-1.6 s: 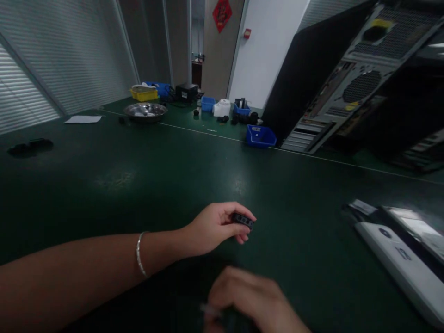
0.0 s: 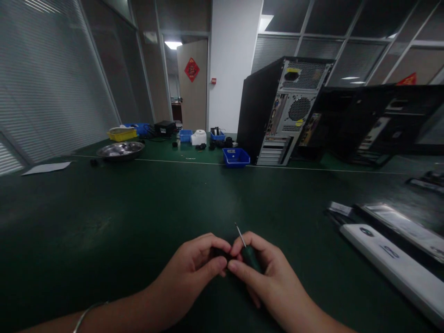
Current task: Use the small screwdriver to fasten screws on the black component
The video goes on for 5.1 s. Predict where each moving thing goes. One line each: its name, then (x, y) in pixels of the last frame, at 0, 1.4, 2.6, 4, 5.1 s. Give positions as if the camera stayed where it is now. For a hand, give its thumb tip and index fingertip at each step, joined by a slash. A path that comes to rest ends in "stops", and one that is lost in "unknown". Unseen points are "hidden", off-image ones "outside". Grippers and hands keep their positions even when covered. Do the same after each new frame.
small green-handled screwdriver: (249, 255) (235, 250) (239, 257) (239, 256) (245, 241)
small black component: (222, 255) (216, 233) (218, 236) (217, 236) (211, 252)
tiny green circuit board: hidden (214, 230) (215, 237) (213, 235) (225, 260)
left hand: (231, 259)/(239, 255) (219, 229)/(219, 226) (220, 236)/(219, 229) (221, 238)/(224, 229) (226, 257)/(224, 249)
right hand: (224, 258)/(231, 256) (232, 255)/(222, 242) (231, 258)/(223, 255) (235, 259)/(219, 249) (239, 242)/(232, 235)

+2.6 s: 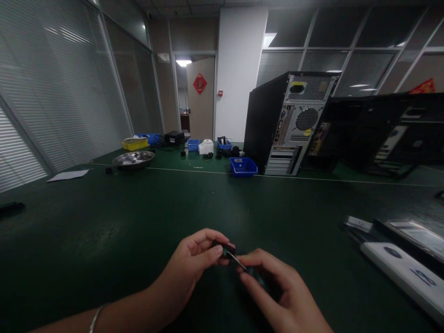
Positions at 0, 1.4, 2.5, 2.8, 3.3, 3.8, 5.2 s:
small green-handled screwdriver: (250, 272) (249, 272) (255, 256) (255, 256) (252, 272) (255, 271) (262, 276)
small black component: (227, 249) (226, 249) (220, 265) (220, 269) (225, 265) (217, 242) (232, 269)
tiny green circuit board: (225, 250) (223, 247) (235, 274) (239, 283) (239, 283) (239, 283) (238, 278)
left hand: (229, 248)/(228, 241) (230, 251)/(233, 241) (235, 272)/(233, 262) (238, 274)/(238, 270) (237, 282)/(237, 260) (217, 225)/(228, 238) (239, 267)/(238, 253)
right hand: (240, 273)/(232, 269) (246, 274)/(229, 262) (249, 256)/(241, 248) (248, 256)/(242, 250) (253, 290)/(240, 273) (244, 277)/(236, 276) (247, 275)/(241, 275)

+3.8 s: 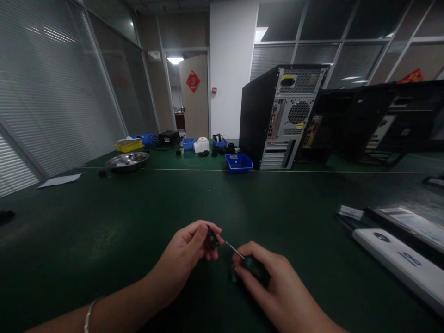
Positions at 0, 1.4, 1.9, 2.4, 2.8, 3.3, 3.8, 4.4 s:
small black component: (212, 239) (228, 263) (227, 265) (227, 264) (228, 266) (228, 266) (202, 228) (208, 233)
tiny green circuit board: (234, 275) (233, 272) (232, 268) (235, 272) (233, 272) (232, 271) (219, 252) (206, 234)
left hand: (211, 221)/(222, 234) (234, 262)/(233, 248) (234, 257)/(239, 254) (234, 256)/(238, 253) (237, 261)/(240, 256) (241, 285)/(249, 256) (207, 228)/(213, 224) (214, 236)/(219, 236)
right hand: (239, 271)/(231, 270) (242, 268)/(236, 269) (239, 266)/(234, 265) (240, 268)/(236, 270) (239, 266)/(235, 268) (240, 268)/(235, 271) (241, 259)/(236, 258) (238, 263)/(235, 264)

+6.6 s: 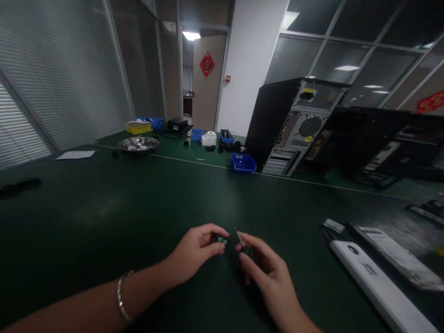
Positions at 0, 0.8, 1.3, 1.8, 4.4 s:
small green-handled screwdriver: (245, 249) (242, 251) (269, 230) (264, 242) (245, 259)
small black component: (221, 240) (222, 246) (220, 247) (218, 251) (222, 245)
tiny green circuit board: (221, 240) (222, 247) (220, 249) (219, 253) (222, 245)
right hand: (240, 253)/(237, 236) (236, 256)/(235, 235) (265, 231)/(266, 220) (258, 244)/(260, 230) (239, 262)/(234, 246)

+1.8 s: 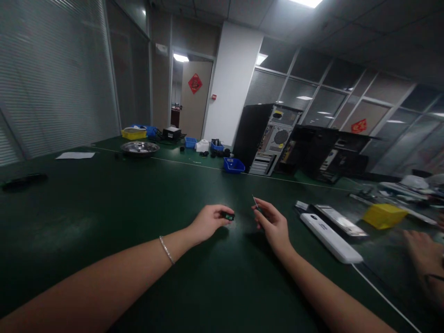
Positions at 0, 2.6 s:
small green-handled screwdriver: (258, 208) (247, 221)
right hand: (255, 209)/(254, 202) (243, 223)/(238, 214)

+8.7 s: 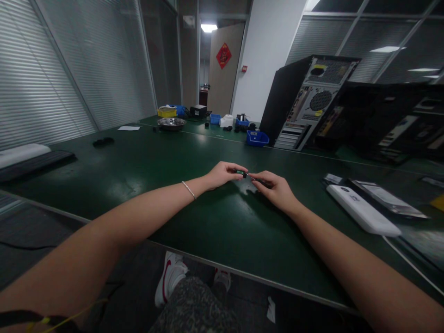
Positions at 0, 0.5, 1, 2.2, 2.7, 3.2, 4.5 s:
small green-handled screwdriver: (262, 181) (262, 184) (260, 183) (262, 171) stops
small black component: (241, 173) (243, 175) (244, 178) (247, 167) (247, 168) (251, 171) (246, 170)
right hand: (252, 183)/(249, 176) (252, 185)/(248, 179) (253, 184)/(249, 180) (260, 174)/(253, 168) (261, 174)/(254, 168) (261, 176)/(254, 168) (262, 178)/(254, 168)

